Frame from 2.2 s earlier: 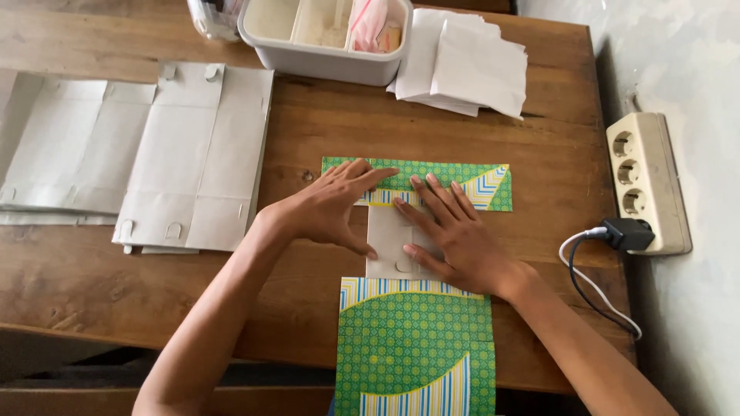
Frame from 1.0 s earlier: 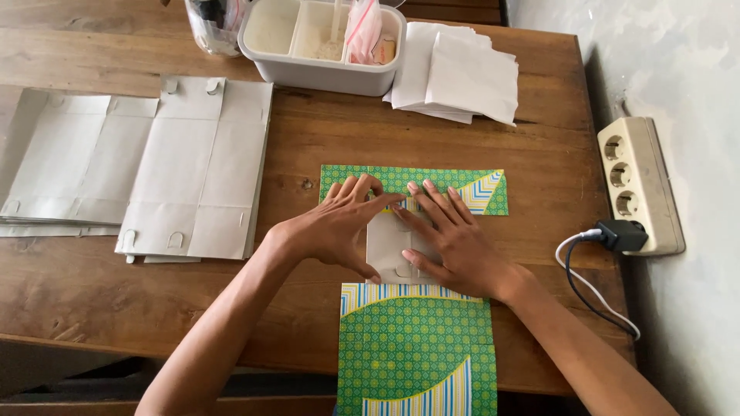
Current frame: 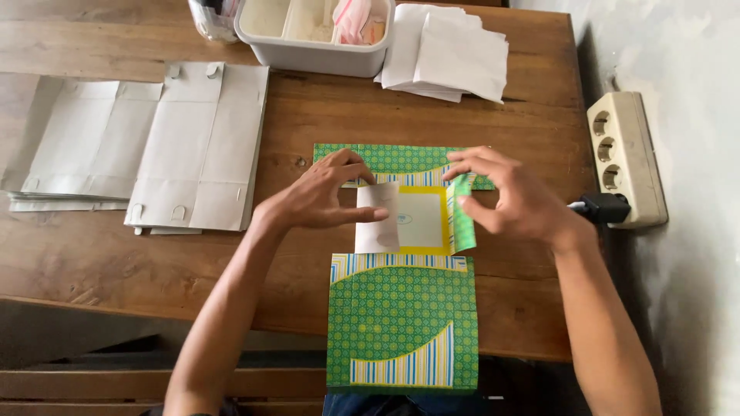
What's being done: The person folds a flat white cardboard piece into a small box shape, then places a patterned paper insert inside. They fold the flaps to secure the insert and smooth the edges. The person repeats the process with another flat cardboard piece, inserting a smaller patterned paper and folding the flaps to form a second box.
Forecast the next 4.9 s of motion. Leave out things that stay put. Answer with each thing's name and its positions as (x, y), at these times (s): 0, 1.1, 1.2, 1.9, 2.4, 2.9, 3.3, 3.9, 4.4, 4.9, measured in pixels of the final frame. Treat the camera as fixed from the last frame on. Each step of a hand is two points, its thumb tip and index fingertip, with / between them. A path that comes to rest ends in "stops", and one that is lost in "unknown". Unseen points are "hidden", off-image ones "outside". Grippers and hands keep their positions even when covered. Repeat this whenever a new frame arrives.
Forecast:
green patterned cardboard box blank with plain grey back: (402, 263) (192, 157) (200, 129) (374, 257) (371, 234) (365, 228) stops
left hand: (382, 220)/(376, 180) (102, 121)/(111, 192) (187, 155)/(184, 119) (424, 325)/(427, 254) (407, 276)/(418, 189) (439, 273)/(435, 172) (436, 268)/(431, 178) (436, 267)/(438, 186) (435, 268)/(439, 186) (429, 266)/(440, 186)
right hand: (462, 202)/(446, 177) (462, 184)/(456, 184) (464, 180)/(455, 185) (476, 208)/(482, 201) (477, 200)/(472, 197) (445, 208)/(441, 208) (451, 187)/(464, 196) (444, 220)/(475, 205) (446, 250)/(471, 215) (443, 269)/(464, 222)

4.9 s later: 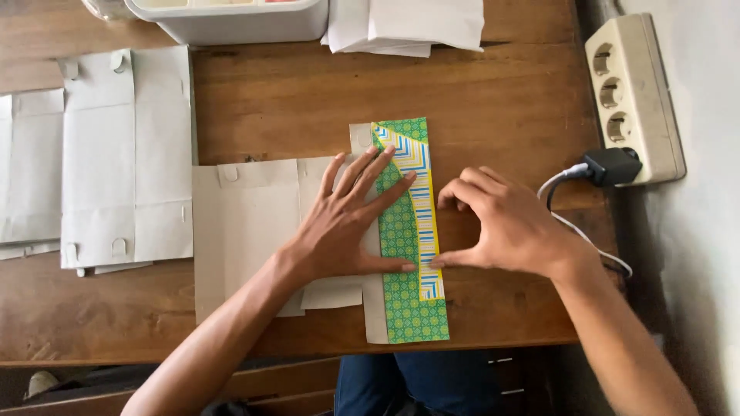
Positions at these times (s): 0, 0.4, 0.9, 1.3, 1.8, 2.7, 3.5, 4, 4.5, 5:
left hand: (415, 270)/(416, 175) (409, 272)/(413, 174) (408, 274)/(406, 168) (410, 281)/(406, 170) (410, 279)/(408, 169) (411, 280)/(408, 170) (410, 281)/(408, 172) (410, 279)/(406, 166) (374, 205)/(363, 127) (264, 187)/(281, 125)
right hand: (432, 268)/(449, 211) (429, 271)/(452, 216) (423, 205)/(449, 193) (422, 174)/(444, 171) (417, 231)/(415, 159) (415, 225)/(415, 160) (423, 194)/(417, 156) (426, 278)/(414, 162) (426, 245)/(367, 222) (485, 227)/(467, 226)

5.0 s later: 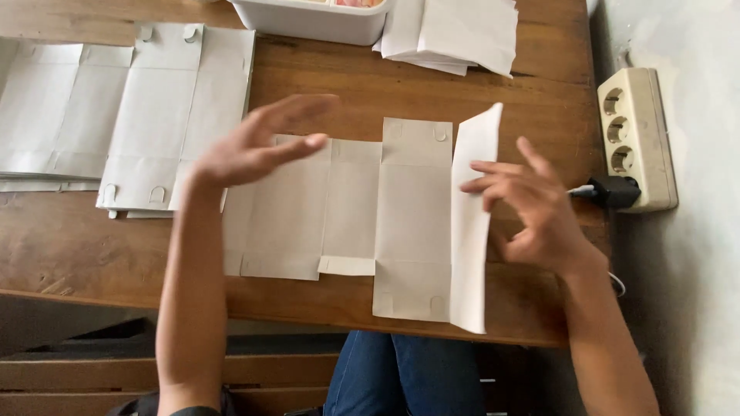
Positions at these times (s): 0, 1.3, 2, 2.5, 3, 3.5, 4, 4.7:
green patterned cardboard box blank with plain grey back: (353, 210) (361, 175) (363, 193) (368, 194) (367, 194) (360, 192) stops
left hand: (324, 145)/(340, 103) (182, 91)/(148, 64) (166, 52)/(252, 55) (421, 228)/(435, 160) (435, 230)/(433, 141) (429, 269)/(439, 165) stops
right hand: (502, 221)/(487, 216) (502, 174)/(499, 178) (481, 206)/(483, 178) (482, 211)/(488, 186) (452, 208)/(445, 176) (447, 215)/(466, 167) (452, 246)/(479, 201) (443, 161)/(480, 123)

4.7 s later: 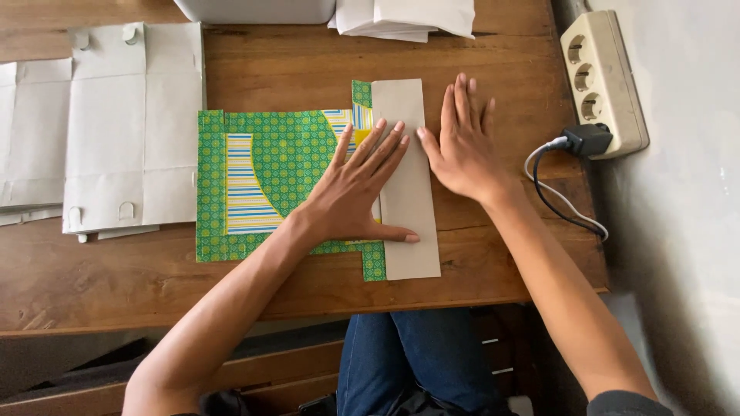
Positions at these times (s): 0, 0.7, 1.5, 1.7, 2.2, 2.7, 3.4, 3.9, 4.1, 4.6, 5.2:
right hand: (416, 133)/(448, 89) (425, 215)/(451, 167) (415, 164)/(450, 116) (413, 140)/(451, 92) (414, 155)/(448, 108) (426, 205)/(452, 158) (418, 130)/(446, 91) (419, 148)/(444, 107) (420, 184)/(446, 139) (425, 206)/(450, 159) (421, 136)/(448, 96)

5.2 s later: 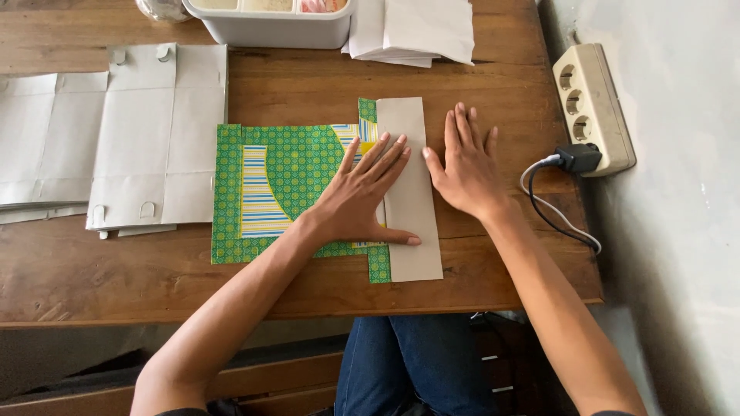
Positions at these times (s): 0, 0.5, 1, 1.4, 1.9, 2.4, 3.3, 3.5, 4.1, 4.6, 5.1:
green patterned cardboard box blank with plain grey back: (343, 190) (344, 190) (344, 190) (344, 189) (344, 190) (344, 191) (359, 212) (377, 285) (326, 194) (317, 170) (345, 139)
left hand: (419, 250)/(410, 151) (419, 248)/(410, 151) (419, 249)/(409, 152) (420, 249)/(410, 152) (420, 242)/(407, 141) (368, 165)/(356, 104) (298, 254)/(356, 210) (240, 217)/(281, 203) (202, 145)/(247, 124) (230, 131)/(271, 129) (307, 67)/(283, 76)
right hand: (424, 151)/(450, 116) (424, 139)/(451, 108) (425, 201)/(450, 157) (424, 211)/(451, 168) (423, 161)/(449, 129) (379, 192)/(407, 150) (624, 292)/(581, 274) (553, 411)/(477, 407) (422, 295)/(390, 297) (436, 227)/(436, 191) (439, 220)/(456, 182)

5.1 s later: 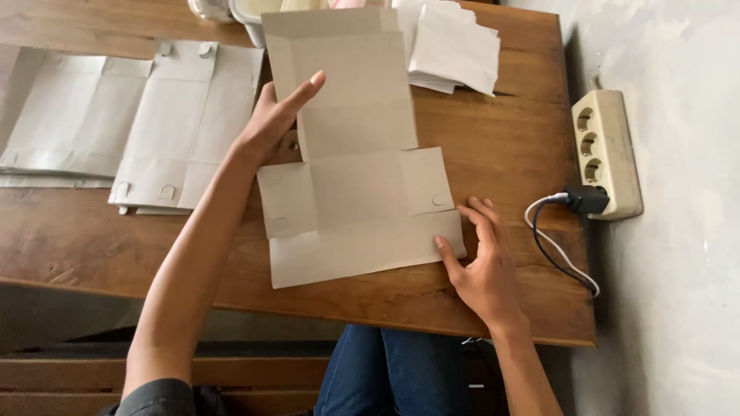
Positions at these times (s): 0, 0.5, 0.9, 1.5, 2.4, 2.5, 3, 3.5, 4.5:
left hand: (332, 83)/(310, 88) (360, 183)/(350, 150) (418, 258)/(429, 189) (395, 205)/(416, 168) (404, 264)/(416, 166) (404, 263)/(414, 167) (397, 254)/(410, 165) (396, 264)/(410, 164) (395, 265)/(410, 163)
right hand: (439, 241)/(460, 208) (444, 238)/(457, 211) (449, 244)/(445, 217) (396, 256)/(399, 231) (404, 236)/(399, 194) (406, 240)/(399, 193) (408, 266)/(396, 197) (406, 272)/(393, 197) (401, 265)/(391, 197)

